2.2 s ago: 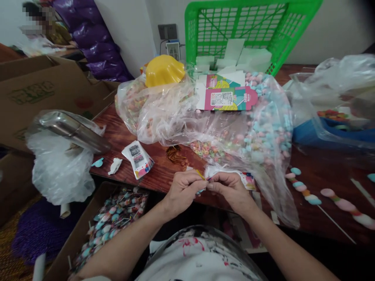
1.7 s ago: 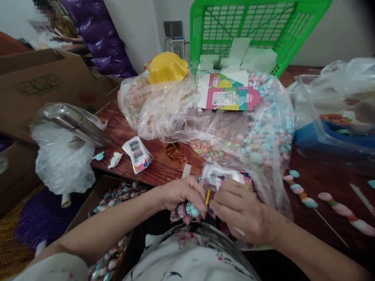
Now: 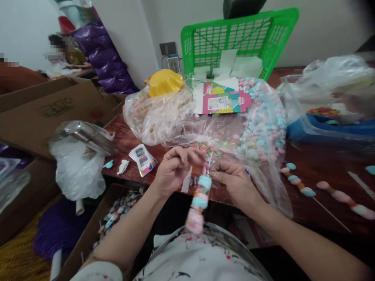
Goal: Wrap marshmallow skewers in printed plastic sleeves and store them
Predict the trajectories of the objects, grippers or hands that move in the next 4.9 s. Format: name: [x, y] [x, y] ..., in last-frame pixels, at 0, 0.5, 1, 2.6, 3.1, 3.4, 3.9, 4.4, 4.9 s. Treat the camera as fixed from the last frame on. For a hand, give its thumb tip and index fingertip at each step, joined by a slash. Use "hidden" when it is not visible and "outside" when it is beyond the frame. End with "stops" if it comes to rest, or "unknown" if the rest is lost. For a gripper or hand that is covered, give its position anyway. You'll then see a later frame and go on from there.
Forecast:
wrapped marshmallow skewer: [199, 203] [149, 202] hidden hidden hidden hidden hidden hidden hidden
pastel marshmallow skewer with pink tip: hidden hidden outside [354, 166] [311, 171] [284, 174] [237, 179] [235, 179] [229, 177]
printed clear plastic sleeve: hidden hidden [198, 178] [213, 172] [214, 176] [211, 175] [208, 175] [208, 178] [210, 178]
gold twist tie: [207, 169] [159, 201] hidden hidden hidden hidden hidden hidden hidden
left hand: [191, 162]/[186, 164] [149, 208]/[156, 204] [218, 188]/[224, 185] [209, 175]/[210, 178] [206, 177]/[208, 180] [207, 176]/[204, 178] [206, 176]/[205, 177] [208, 180]/[207, 182] [211, 180]/[213, 172]
right hand: [208, 175]/[212, 182] [175, 198]/[171, 195] [238, 228]/[230, 223] outside unknown

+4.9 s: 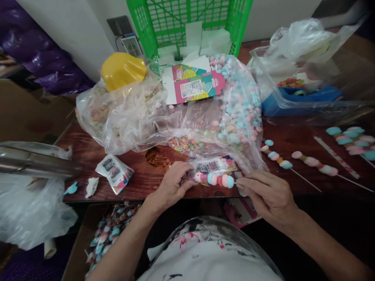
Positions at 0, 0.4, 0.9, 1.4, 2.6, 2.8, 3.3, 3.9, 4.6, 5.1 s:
pastel marshmallow skewer with pink tip: [212, 180] [209, 196] [214, 195] [213, 198] [209, 204] [214, 198] [206, 195] [214, 209] [186, 232] [148, 229]
printed clear plastic sleeve: [195, 178] [203, 194] [204, 192] [206, 196] [203, 203] [209, 197] [204, 196] [212, 209] [188, 230] [158, 228]
left hand: [196, 181]/[197, 171] [221, 214]/[212, 196] [216, 215]/[215, 186] [219, 211]/[212, 196] [213, 186]/[211, 190] [217, 184]/[214, 187] [202, 176]/[206, 173] [206, 187]/[212, 183] [209, 205]/[207, 215] [178, 199]/[179, 207]
right hand: [247, 186]/[236, 185] [237, 192]/[230, 197] [234, 183]/[231, 189] [229, 190]/[228, 195] [226, 178]/[226, 185] [225, 178]/[222, 186] [211, 179]/[209, 183] [213, 180]/[208, 184] [213, 196]/[207, 200] [183, 192]/[174, 194]

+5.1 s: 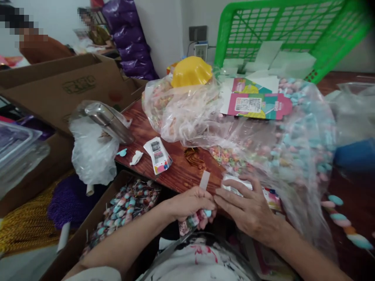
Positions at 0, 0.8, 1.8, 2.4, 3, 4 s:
pastel marshmallow skewer with pink tip: [194, 221] [169, 200] [201, 200] [214, 199] [212, 227] [255, 199]
printed clear plastic sleeve: [191, 223] [168, 202] [199, 203] [213, 202] [210, 228] [255, 199]
gold twist tie: hidden hidden [209, 179] [224, 182] [238, 216] hidden
left hand: [217, 206]/[214, 214] [180, 182]/[181, 190] [212, 183]/[217, 187] [226, 183]/[224, 191] [242, 229]/[235, 229] [266, 249]/[261, 248]
right hand: [224, 202]/[214, 200] [200, 158]/[199, 161] [218, 183]/[207, 178] [232, 190]/[232, 189] [259, 230]/[240, 230] [265, 198]/[261, 206]

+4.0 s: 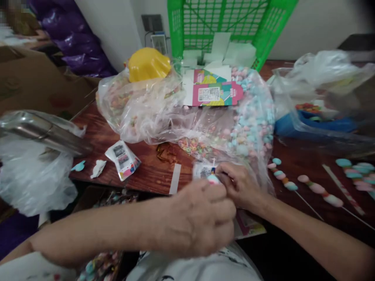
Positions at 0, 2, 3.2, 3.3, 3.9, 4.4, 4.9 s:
pastel marshmallow skewer with blue tip: hidden outside [346, 171] [327, 167] [321, 163] [323, 175] [254, 185]
printed clear plastic sleeve: hidden [226, 172] [225, 172] [225, 173] [217, 174] stops
left hand: [220, 220]/[218, 221] [217, 185]/[217, 185] [212, 178]/[217, 178] [215, 177]/[217, 179] [212, 175]/[213, 179] [208, 173]/[209, 176] [209, 174]/[209, 175]
right hand: [222, 177]/[220, 185] [321, 190]/[309, 185] outside [361, 173]/[354, 176] [338, 163]/[333, 167] [360, 203]/[357, 196] [288, 206]/[279, 200]

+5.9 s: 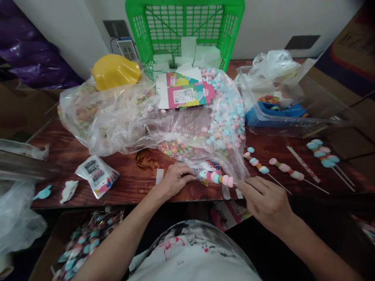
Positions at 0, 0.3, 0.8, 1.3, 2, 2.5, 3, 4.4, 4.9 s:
pastel marshmallow skewer with blue tip: [216, 178] [216, 177] [215, 189] [215, 195] [215, 201] [211, 193] [206, 191] [184, 221] [171, 219]
printed clear plastic sleeve: [197, 174] [196, 172] [201, 187] [204, 193] [208, 199] [209, 193] [205, 190] [184, 222] [172, 219]
left hand: [196, 178]/[196, 179] [193, 175]/[196, 171] [211, 197]/[206, 191] [215, 207]/[216, 191] [222, 221]/[213, 204] [226, 207]/[221, 196] [212, 180]/[210, 187] [195, 192]/[195, 198] [190, 194]/[188, 205]
right hand: [249, 188]/[237, 185] [245, 185]/[238, 184] [250, 196]/[236, 194] [249, 202]/[235, 199] [242, 210]/[231, 204] [221, 185]/[218, 189] [216, 174]/[204, 176] [192, 189]/[195, 191] [192, 184]/[193, 194]

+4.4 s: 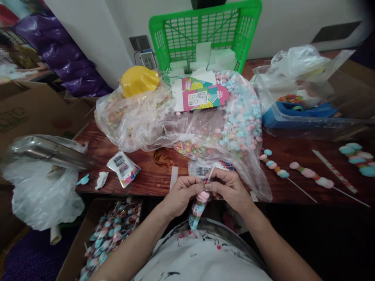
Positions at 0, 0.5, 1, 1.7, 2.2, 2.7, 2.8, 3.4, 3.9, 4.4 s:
pastel marshmallow skewer with blue tip: [198, 209] [189, 206] [182, 221] [162, 222] [144, 229] [133, 213] [131, 215] [147, 205] [172, 189] [189, 187]
printed clear plastic sleeve: [197, 211] [188, 208] [180, 223] [159, 225] [142, 231] [133, 213] [131, 216] [146, 207] [172, 189] [189, 187]
gold twist tie: hidden hidden hidden hidden hidden hidden hidden [154, 181] [174, 170] [195, 174]
left hand: [208, 186]/[208, 192] [203, 187]/[201, 198] [200, 202]/[198, 212] [180, 205]/[179, 211] [162, 209]/[162, 216] [140, 195]/[144, 202] [138, 193]/[142, 197] [158, 183]/[159, 192] [179, 174]/[178, 185] [197, 177]/[194, 188]
right hand: [205, 184]/[208, 186] [206, 180]/[206, 188] [209, 196]/[199, 199] [185, 194]/[184, 200] [166, 199]/[167, 205] [166, 168]/[167, 169] [167, 167]/[168, 169] [169, 178]/[152, 179] [189, 179]/[176, 167] [198, 182]/[200, 184]

